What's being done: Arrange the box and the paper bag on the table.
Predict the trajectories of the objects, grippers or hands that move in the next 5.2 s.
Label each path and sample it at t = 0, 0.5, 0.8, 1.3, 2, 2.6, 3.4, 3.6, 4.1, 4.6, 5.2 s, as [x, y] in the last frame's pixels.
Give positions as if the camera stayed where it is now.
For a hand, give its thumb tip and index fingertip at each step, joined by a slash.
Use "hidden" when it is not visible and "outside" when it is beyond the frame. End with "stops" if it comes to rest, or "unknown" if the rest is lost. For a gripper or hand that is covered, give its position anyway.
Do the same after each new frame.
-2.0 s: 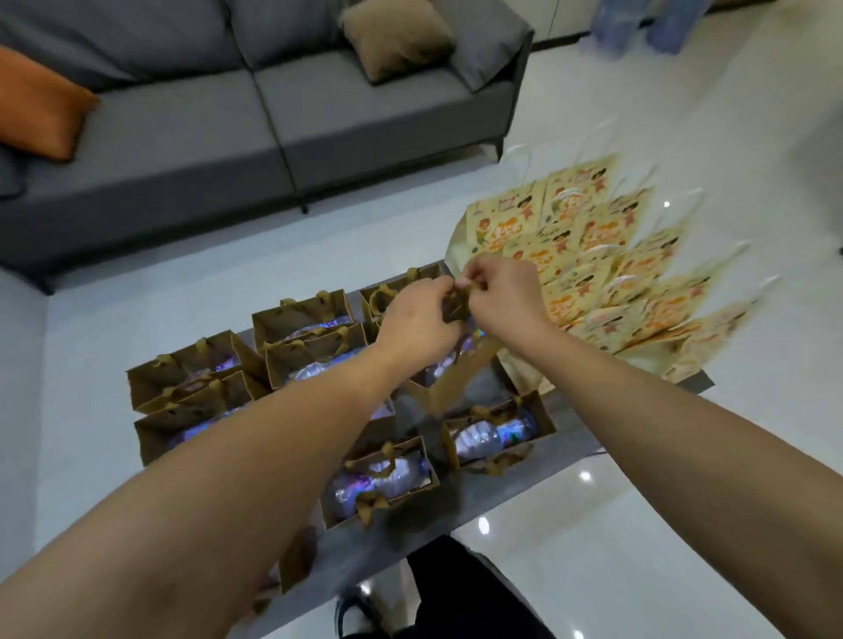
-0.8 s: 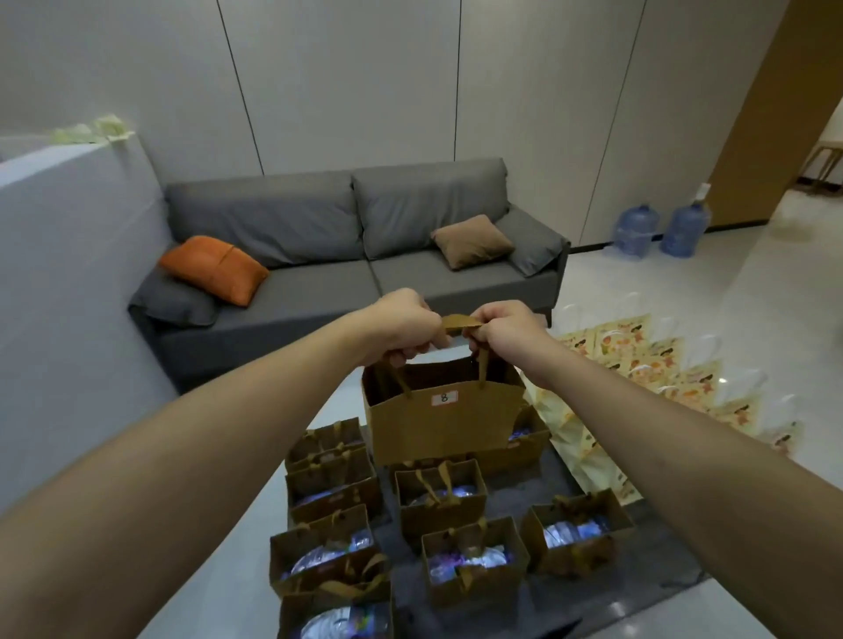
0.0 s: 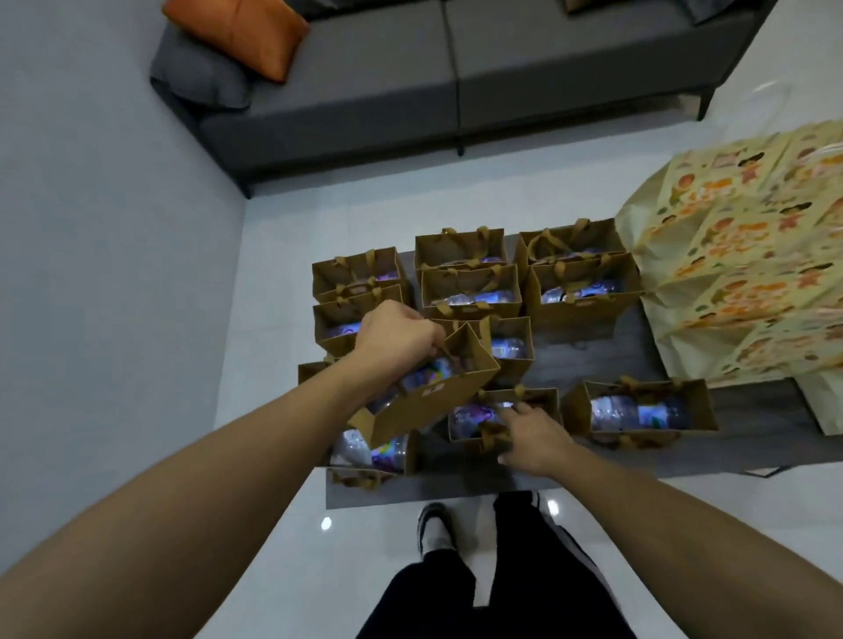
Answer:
brown paper bag labelled 8: [428, 385] [427, 389] [414, 392] [445, 407] [493, 424] [511, 422] [499, 424] [483, 426] [496, 425] stops
brown paper bag labelled 9: [494, 416] [491, 420] [488, 416] [530, 500] [677, 429] [614, 349] [622, 345] stops
brown paper bag with bottle: [369, 452] [369, 452] [369, 452] [369, 452] [369, 452] [369, 452] [369, 452] [369, 452] [358, 442] [344, 430] [358, 398]
brown paper bag with bottle: [316, 375] [316, 375] [316, 375] [316, 375] [316, 375] [316, 375] [316, 375] [316, 375] [316, 375] [316, 375] [365, 374]
left hand: [440, 336]/[441, 348] [426, 337]/[423, 353] [417, 343]/[414, 359] [460, 361]/[461, 373] [531, 394]/[525, 406] [523, 419]/[517, 423] [488, 414]/[486, 398] [433, 431]/[431, 422] [324, 444]/[309, 436] [313, 411]/[303, 402] [338, 378]/[322, 366]
right hand: [498, 460]/[499, 417] [502, 438]/[504, 431] [495, 428]/[503, 433] [550, 471]/[556, 477] [769, 379]/[774, 377] [641, 328]/[644, 332] [585, 394]/[583, 379] [521, 420]/[517, 415] [396, 456]/[404, 457] [393, 387]/[400, 388] [431, 366]/[431, 365]

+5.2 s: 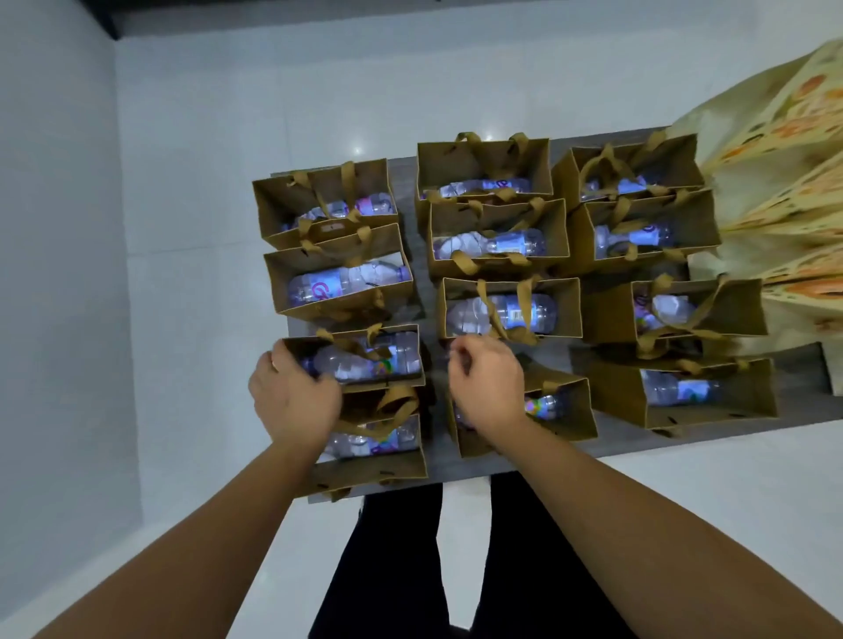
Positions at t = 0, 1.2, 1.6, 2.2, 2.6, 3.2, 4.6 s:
brown paper bag labelled 9: [682, 311] [682, 311] [682, 311] [671, 309] [743, 300] hidden hidden
brown paper bag with bottle: [358, 361] [384, 343] stops
left hand: [320, 370]/[293, 351] [502, 296]/[487, 290] [564, 243]/[563, 229] [630, 279]/[631, 267] [736, 313]/[736, 254] unknown
right hand: [456, 353]/[453, 348] [691, 177]/[693, 157] [686, 166]/[682, 143] [691, 332]/[687, 319] [781, 278]/[785, 281] unknown

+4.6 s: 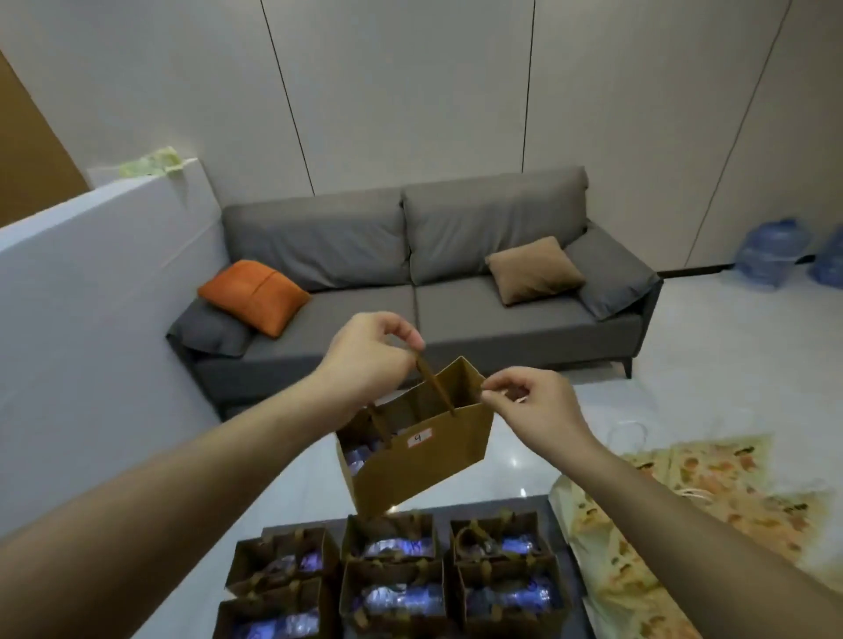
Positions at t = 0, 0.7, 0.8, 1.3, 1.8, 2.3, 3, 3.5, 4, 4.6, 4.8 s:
brown paper bag labelled 9: [415, 441] [423, 491] [421, 492] [417, 485] [392, 443] [331, 380] [419, 400] [495, 452] [511, 507] [511, 526] [503, 524]
brown paper bag with bottle: [498, 538] [493, 538] [496, 541] [500, 538] [515, 449] [582, 334] [681, 438] [574, 518] [538, 539] [535, 553] [545, 563]
left hand: [412, 350]/[424, 340] [403, 449]/[416, 437] [402, 453]/[413, 441] [399, 436]/[412, 424] [374, 352]/[383, 328] [298, 182]/[314, 153] [419, 212]/[445, 186] [519, 388]/[533, 379] [508, 466]/[521, 464] [503, 508]/[511, 495] [487, 536]/[492, 501]
right hand: [481, 389]/[478, 385] [476, 550]/[483, 535] [474, 550]/[485, 538] [484, 510]/[490, 520] [506, 383]/[519, 397] [584, 140]/[593, 167] [674, 191]/[693, 230] [576, 427]/[594, 449] [563, 495]/[585, 506] [566, 519]/[581, 529] [574, 533]/[591, 546]

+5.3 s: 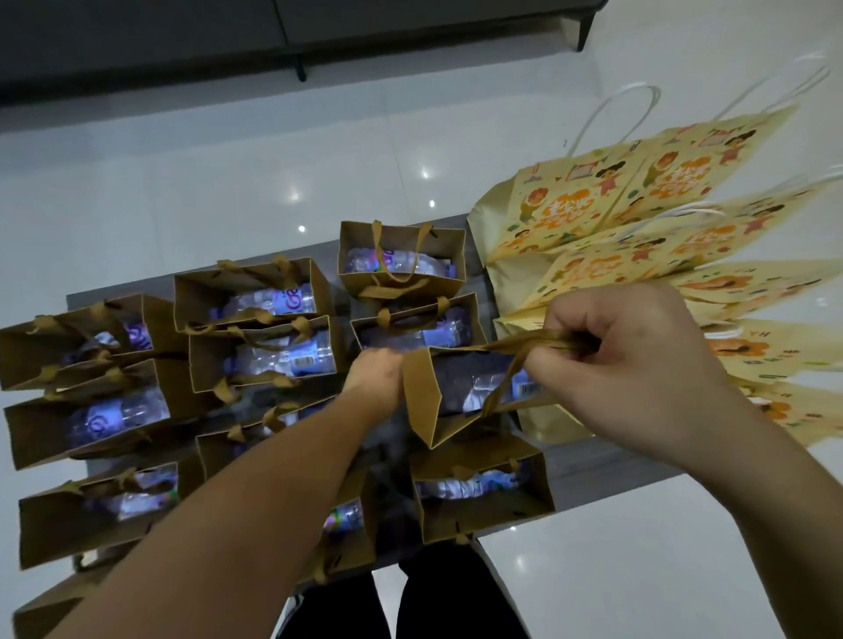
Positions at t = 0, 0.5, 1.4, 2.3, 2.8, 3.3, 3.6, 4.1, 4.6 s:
brown paper bag with bottle: [474, 389] [429, 352] [379, 341] [401, 342] stops
brown paper bag with bottle: [419, 329] [425, 401] [423, 411] [431, 404] [442, 390] [435, 418] stops
brown paper bag with bottle: [481, 487] [481, 487] [481, 487] [481, 487] [481, 487] [479, 491] [475, 476] [456, 478] [446, 455]
left hand: [397, 368]/[399, 369] [409, 439]/[415, 443] [423, 448]/[432, 441] [433, 438]/[441, 425] [436, 391]/[434, 403] [441, 464]/[434, 445] [424, 501]/[411, 509] [398, 508]/[395, 495] [416, 522]/[421, 525]
right hand: [542, 356]/[577, 378] [482, 330]/[513, 349] [389, 318]/[391, 313] [495, 395]/[493, 403] [498, 373]/[495, 372] [538, 490]/[531, 461] [536, 483]/[531, 481] [531, 504]/[525, 478] [480, 500]/[475, 491]

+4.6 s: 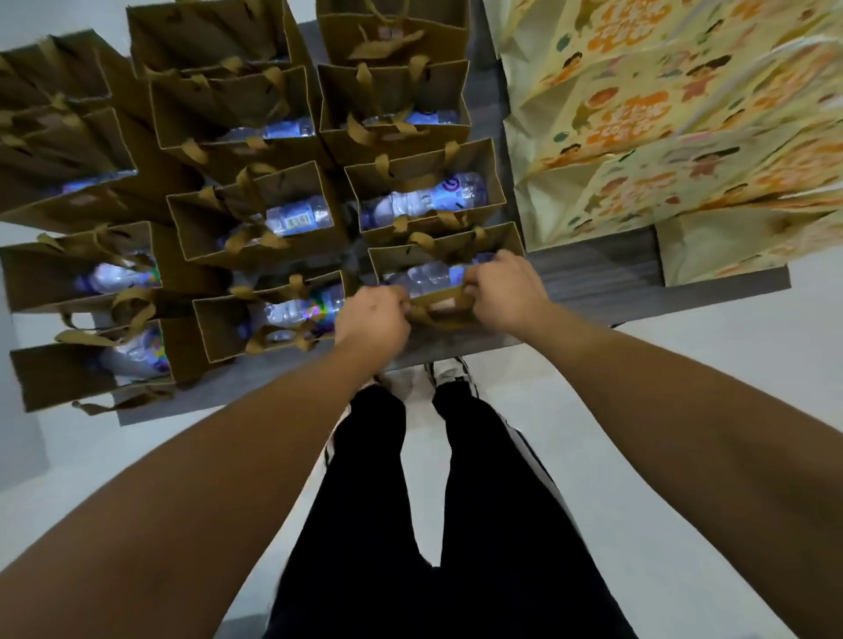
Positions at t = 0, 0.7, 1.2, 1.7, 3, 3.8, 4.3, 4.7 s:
brown paper bag with bottle: [441, 274] [448, 289] [462, 290] stops
yellow cartoon gift bag: [632, 191] [632, 191] [632, 191] [632, 191] [636, 179] [639, 166] stops
yellow cartoon gift bag: [626, 116] [626, 116] [626, 116] [626, 116] [626, 116] [624, 99] stops
yellow cartoon gift bag: [619, 26] [619, 26] [619, 26] [619, 26] [619, 26] [619, 26] [619, 26] outside
left hand: [399, 302]/[405, 309] [447, 266]/[439, 255] outside/[822, 144] outside/[802, 208] [654, 105]/[615, 118] [630, 17]/[611, 28] [636, 27]/[628, 33] outside
right hand: [468, 284]/[465, 282] [514, 279]/[508, 260] [754, 382]/[770, 271] [837, 390]/[840, 307] [704, 110]/[699, 117] outside/[704, 9] [736, 2]/outside outside

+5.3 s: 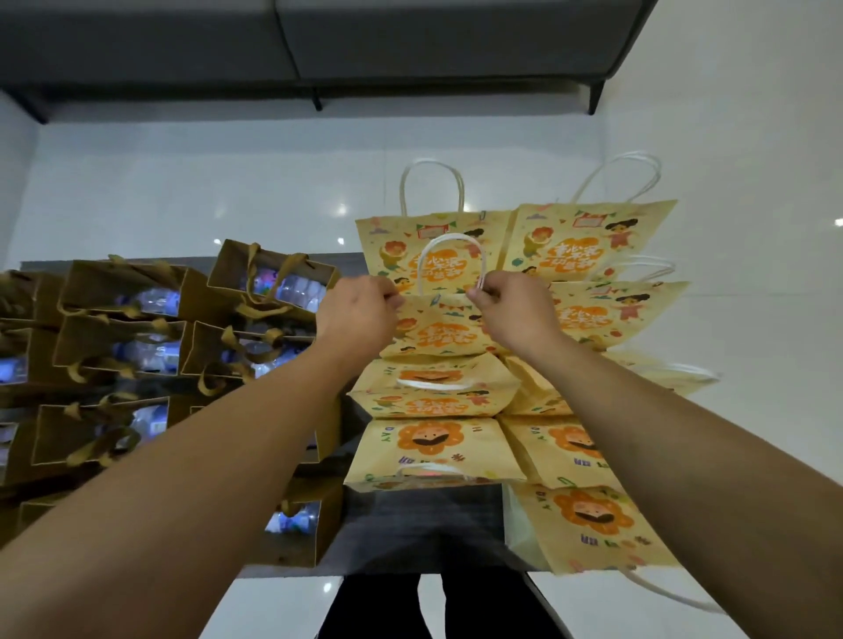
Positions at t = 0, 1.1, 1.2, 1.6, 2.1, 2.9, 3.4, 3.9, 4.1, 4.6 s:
yellow cartoon gift bag: [580, 244] [580, 244] [580, 244] [589, 248] [662, 167] hidden [621, 33] [396, 204] [395, 244] [398, 262]
yellow cartoon gift bag: [435, 253] [435, 253] [435, 253] [435, 253] [451, 252] hidden hidden outside outside outside
left hand: [395, 287]/[393, 292] [548, 259]/[562, 247] [555, 252]/[563, 242] [471, 178]/[467, 127] [439, 148]/[437, 154] unknown
right hand: [470, 285]/[474, 298] [704, 275]/[684, 256] [709, 243]/[708, 215] [616, 162]/[647, 179] outside unknown

